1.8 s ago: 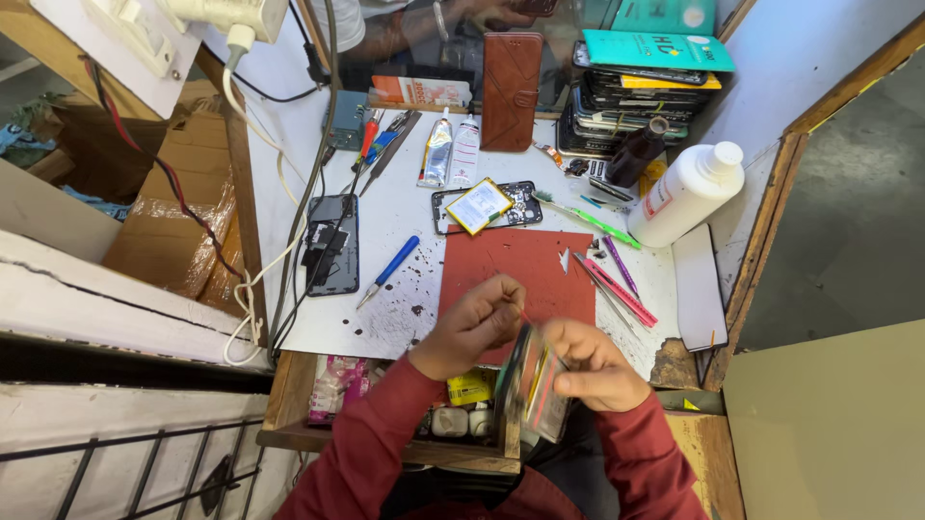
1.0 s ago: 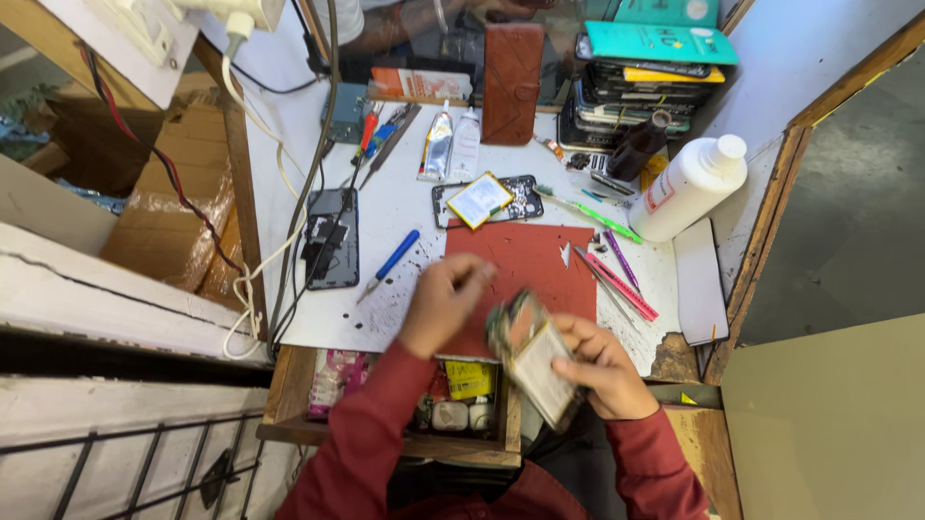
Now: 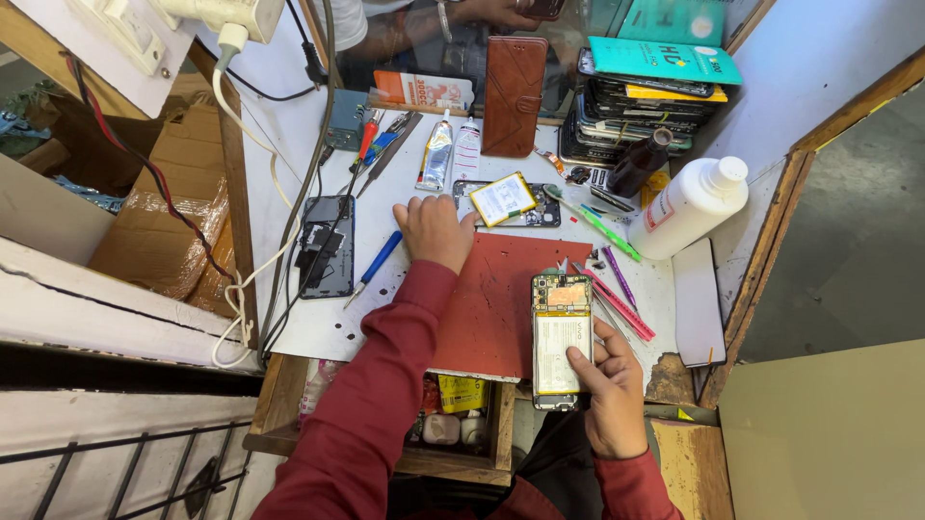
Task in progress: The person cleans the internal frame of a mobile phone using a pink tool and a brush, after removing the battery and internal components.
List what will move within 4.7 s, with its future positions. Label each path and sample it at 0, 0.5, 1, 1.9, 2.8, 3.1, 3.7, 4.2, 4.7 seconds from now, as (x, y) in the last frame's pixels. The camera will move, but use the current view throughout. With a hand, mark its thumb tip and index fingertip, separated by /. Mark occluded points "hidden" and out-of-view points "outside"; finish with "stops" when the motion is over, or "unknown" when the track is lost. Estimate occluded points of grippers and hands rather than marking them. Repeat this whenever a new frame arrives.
phone chassis frame: (562, 341) (534, 329) (496, 340) (499, 348) (451, 320) (442, 319) (458, 323) (467, 321) (488, 323)
white Vivo battery: (562, 352) (533, 342) (491, 355) (496, 363) (453, 332) (446, 331) (462, 336) (469, 332) (492, 333)
metal tweezers: (607, 312) (607, 312) (607, 312) hidden (548, 321) (504, 360) (513, 365) (525, 365) (531, 343)
left hand: (473, 215)/(452, 218) (474, 262)/(483, 260) (454, 311)/(509, 305) (473, 314)/(528, 312) (408, 300)/(463, 280) (393, 311)/(452, 278) (409, 321)/(477, 285) (421, 294)/(489, 285) (444, 298)/(503, 288)
right hand: (571, 352)/(580, 315) (543, 341)/(558, 307) (513, 323)/(510, 305) (537, 332)/(537, 315) (565, 359)/(560, 338) (535, 384)/(526, 361) (542, 386)/(535, 373) (546, 371)/(540, 366) (534, 348)/(539, 368)

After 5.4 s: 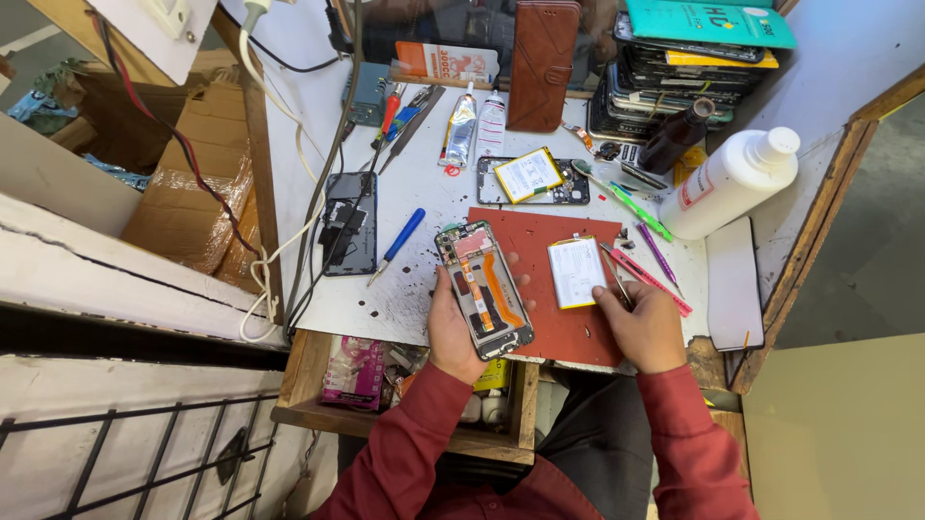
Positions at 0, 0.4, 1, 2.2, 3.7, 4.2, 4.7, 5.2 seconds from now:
phone chassis frame: (484, 289) (530, 321) (539, 336) (533, 324) (497, 277) (487, 277) (499, 278) (505, 276)
metal tweezers: (617, 277) (549, 299) (552, 313) (585, 321) (548, 303) (541, 291) (534, 278) hidden
left hand: (435, 265)/(492, 245) (494, 291)/(544, 294) (512, 304)/(566, 321) (505, 293)/(559, 305) (451, 265)/(497, 239) (446, 261)/(498, 240) (472, 269)/(493, 234) (466, 264)/(518, 246)
right hand: (597, 290)/(602, 295) (536, 307)/(532, 289) (554, 319)/(549, 306) (561, 323)/(565, 315) (502, 344)/(541, 293) (494, 351)/(506, 314) (509, 355)/(522, 314) (508, 334)/(542, 296)

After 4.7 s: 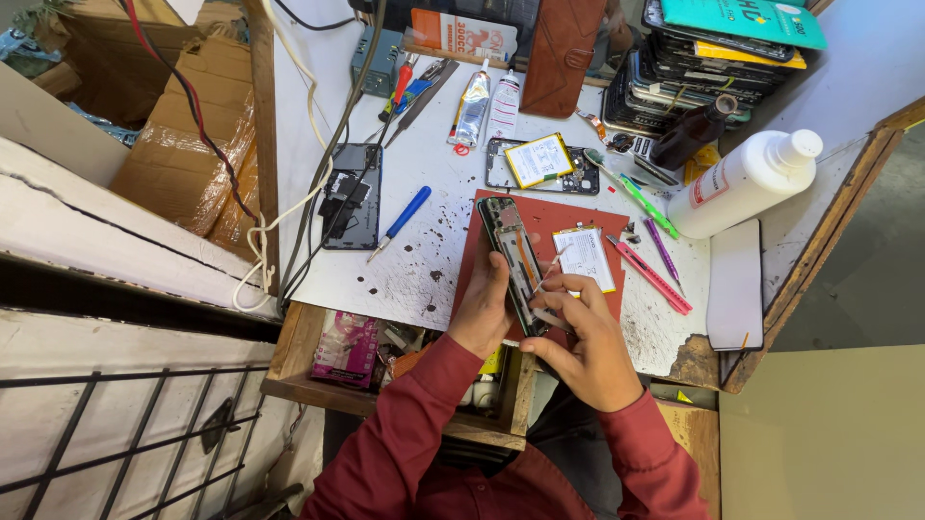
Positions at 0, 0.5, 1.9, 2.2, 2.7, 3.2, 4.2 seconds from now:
phone chassis frame: (515, 266) (520, 265) (616, 211) (643, 233) (608, 265) (586, 279) (605, 289)
green-backed display panel: hidden (489, 261) (514, 274) (471, 247) (365, 193) (368, 187) (361, 207)
metal tweezers: (552, 269) hidden (660, 294) (685, 308) (654, 313) (575, 391) (578, 400)
blue screwdriver: (402, 220) (402, 220) (402, 220) (402, 220) (402, 220) (402, 220) (474, 406)
left hand: (489, 254)/(510, 221) (482, 250)/(533, 235) (476, 247)/(511, 231) (468, 237)/(475, 215) (370, 194)/(341, 144) (365, 197)/(346, 179) (471, 415)/(466, 399)
right hand: (521, 346)/(535, 305) (521, 324)/(557, 288) (609, 297)/(629, 258) (638, 313)/(644, 283) (646, 338)/(604, 313) (643, 339)/(562, 319) (654, 350)/(565, 329)

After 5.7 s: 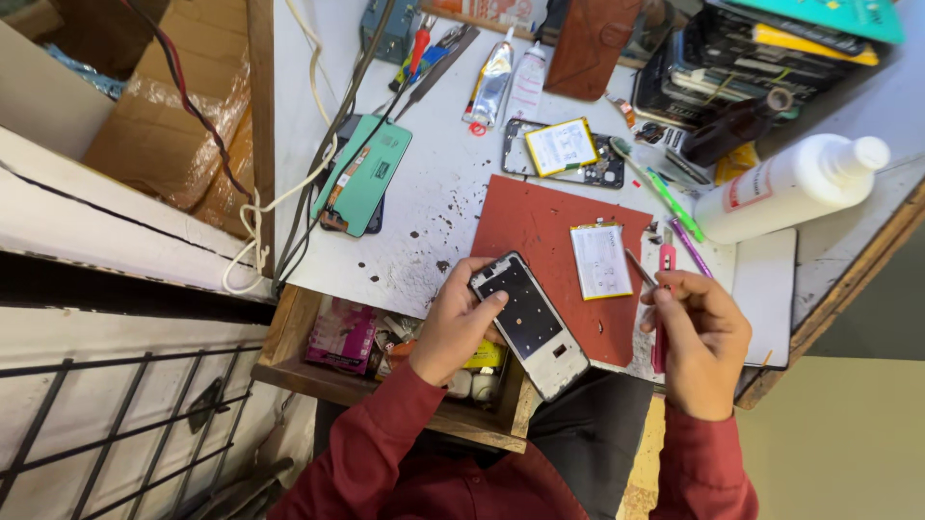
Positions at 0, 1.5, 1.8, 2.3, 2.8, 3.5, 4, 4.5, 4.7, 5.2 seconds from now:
phone chassis frame: (529, 325) (515, 294) (514, 293) (515, 297) (518, 288) (553, 285) (544, 280) (540, 274) stops
pink craft knife: (665, 282) (566, 214) (567, 211) (573, 214) (690, 264) (667, 287) (557, 256) (549, 244) (548, 244) (550, 258)
metal tweezers: (643, 272) (650, 254) stops
left hand: (502, 295)/(497, 267) (502, 281)/(499, 252) (502, 279)/(498, 250) (501, 281)/(497, 252) (487, 286)/(465, 243) (526, 326)/(491, 250) (523, 325)/(493, 266) (521, 319)/(491, 263) stops
right hand: (661, 292)/(660, 273) (516, 251)/(530, 235) (517, 245)/(533, 229) (521, 243)/(538, 229) (622, 277)/(636, 268) (625, 291)/(621, 284) (512, 277)/(514, 267) (509, 268)/(511, 259) (508, 267)/(510, 257) (509, 263)/(519, 255)

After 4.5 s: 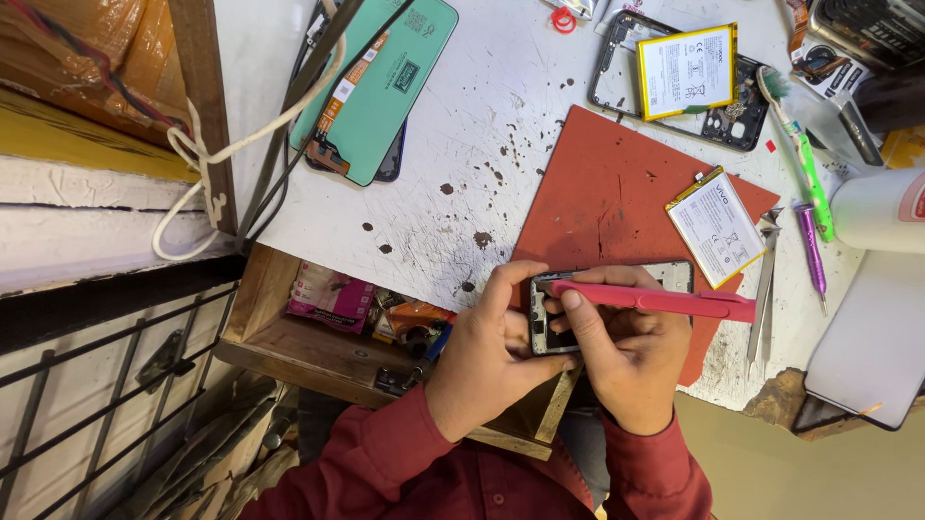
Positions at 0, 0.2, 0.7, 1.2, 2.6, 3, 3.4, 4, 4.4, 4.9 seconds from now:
phone chassis frame: (610, 306) (610, 304) (613, 301) (609, 302) (618, 325) (629, 332) (589, 320) (589, 314) (589, 314) (591, 296)
pink craft knife: (650, 300) (649, 298) (648, 324) (648, 316) (852, 340) outside (853, 329) (656, 378) (697, 341) (625, 293)
left hand: (570, 359)/(542, 271) (571, 358)/(544, 270) (565, 352)/(541, 269) (564, 355)/(537, 273) (566, 375)/(532, 271) (577, 387)/(539, 269) (532, 354)/(523, 252) (547, 363)/(550, 362) (515, 348)/(493, 255) (531, 354)/(514, 253)
right hand: (571, 295)/(576, 280) (569, 293)/(574, 276) (571, 287)/(589, 279) (569, 295)/(581, 283) (765, 307)/(776, 303) (864, 343)/(861, 330) (800, 308)/(787, 302) (589, 379)/(583, 367) (624, 323)/(629, 308) (549, 278)/(567, 263)

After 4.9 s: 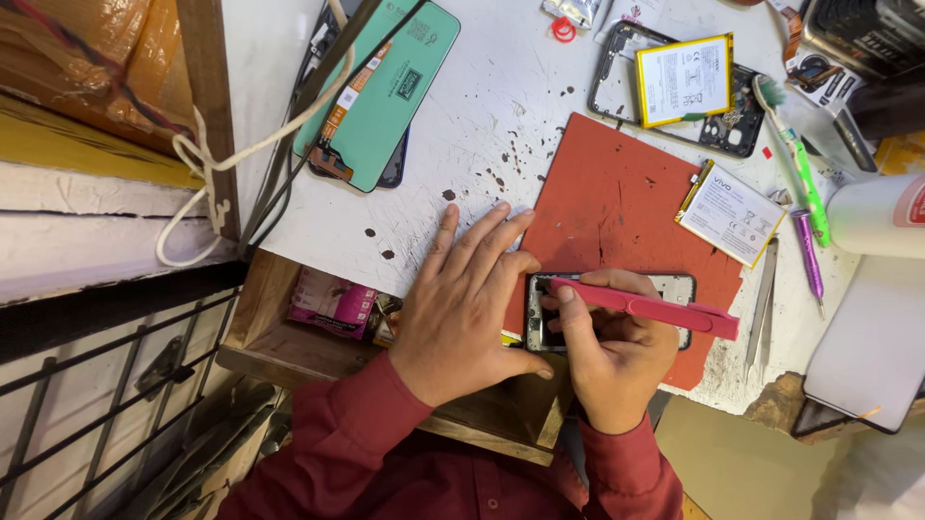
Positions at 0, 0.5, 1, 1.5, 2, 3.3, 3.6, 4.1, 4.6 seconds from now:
phone chassis frame: (608, 311) (605, 308) (614, 317) (695, 381) (727, 376) (649, 336) (636, 323) stops
pink craft knife: (643, 308) (672, 315) (787, 323) (832, 432) (795, 428) (701, 360) (667, 333) (663, 327) (678, 337)
left hand: (549, 370)/(529, 269) (548, 340)/(530, 272) (556, 351)/(539, 280) (570, 354)/(621, 370) (714, 391)/(741, 312) (556, 361)/(575, 290) (551, 342)/(552, 296) (553, 335)/(550, 290) (552, 326)/(547, 293)
right hand: (565, 293)/(583, 278) (596, 281)/(615, 276) (702, 286)/(724, 286) (769, 358)/(774, 378) (727, 384)/(741, 375) (617, 346)/(629, 331) (585, 321)/(597, 307) (579, 317)/(590, 306) (594, 305)/(613, 298)

